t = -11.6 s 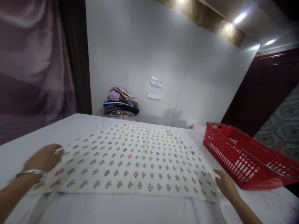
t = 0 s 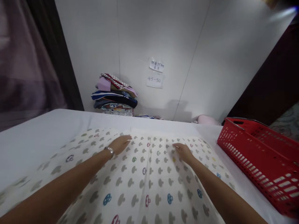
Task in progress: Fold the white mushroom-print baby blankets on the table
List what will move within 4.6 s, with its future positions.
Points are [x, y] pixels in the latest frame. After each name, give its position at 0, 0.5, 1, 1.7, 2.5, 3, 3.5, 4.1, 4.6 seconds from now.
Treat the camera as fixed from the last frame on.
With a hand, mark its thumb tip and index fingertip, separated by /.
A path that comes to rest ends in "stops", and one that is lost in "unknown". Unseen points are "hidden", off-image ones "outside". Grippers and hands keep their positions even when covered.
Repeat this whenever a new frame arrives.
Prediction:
white mushroom-print baby blanket: [143, 174] [146, 167] [147, 164] [147, 164] [147, 165] [147, 164] [147, 164] [145, 161] [133, 200]
left hand: [129, 141]/[131, 139] [137, 136]/[139, 135] [141, 127]/[141, 128] [143, 126]/[141, 123] [139, 134]/[138, 136] [140, 129]/[140, 130] [140, 130]/[140, 129] [139, 127]/[140, 125] [121, 172]/[122, 172]
right hand: [176, 147]/[172, 146] [164, 139]/[163, 137] [164, 131]/[163, 132] [164, 127]/[164, 127] [163, 135]/[162, 137] [162, 132]/[162, 133] [162, 132]/[162, 132] [165, 131]/[164, 132] [173, 180]/[169, 180]

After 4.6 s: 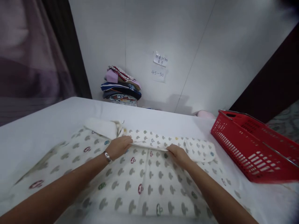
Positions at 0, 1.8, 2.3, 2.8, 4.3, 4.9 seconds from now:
white mushroom-print baby blanket: [138, 167] [148, 159] [136, 170] [130, 178] [139, 177] [142, 177]
right hand: [169, 151]/[166, 152] [212, 162]/[207, 160] [206, 178]/[202, 172] [204, 201]/[200, 185] [216, 216]/[210, 191] [217, 221]/[209, 216]

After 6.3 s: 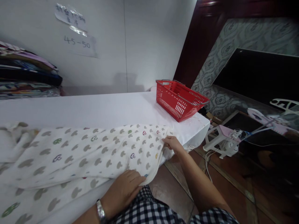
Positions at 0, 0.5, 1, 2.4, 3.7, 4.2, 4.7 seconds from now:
white mushroom-print baby blanket: [70, 162] [71, 161] [72, 163] [74, 161] [91, 150] [87, 156] [66, 166]
left hand: [140, 185]/[145, 184] [138, 187]/[144, 189] [139, 187]/[145, 190] [134, 189]/[146, 186] unknown
right hand: [162, 140]/[165, 144] [163, 143]/[166, 146] [159, 150]/[162, 153] [157, 164]/[158, 170] [170, 138]/[167, 135] [171, 154]/[168, 151] [167, 164]/[164, 165]

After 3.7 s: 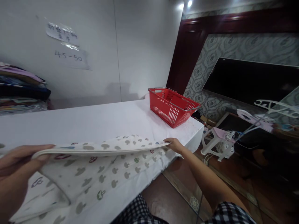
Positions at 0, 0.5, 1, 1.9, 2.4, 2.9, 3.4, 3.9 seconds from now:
white mushroom-print baby blanket: [79, 168] [74, 175] [47, 191] [34, 202] [33, 203] [41, 200] stops
right hand: [166, 146]/[163, 143] [167, 164]/[164, 160] [163, 175]/[160, 176] [147, 175]/[145, 177] [149, 184]/[150, 189] [113, 184]/[111, 188] [112, 190]/[112, 194] [125, 186]/[112, 186]

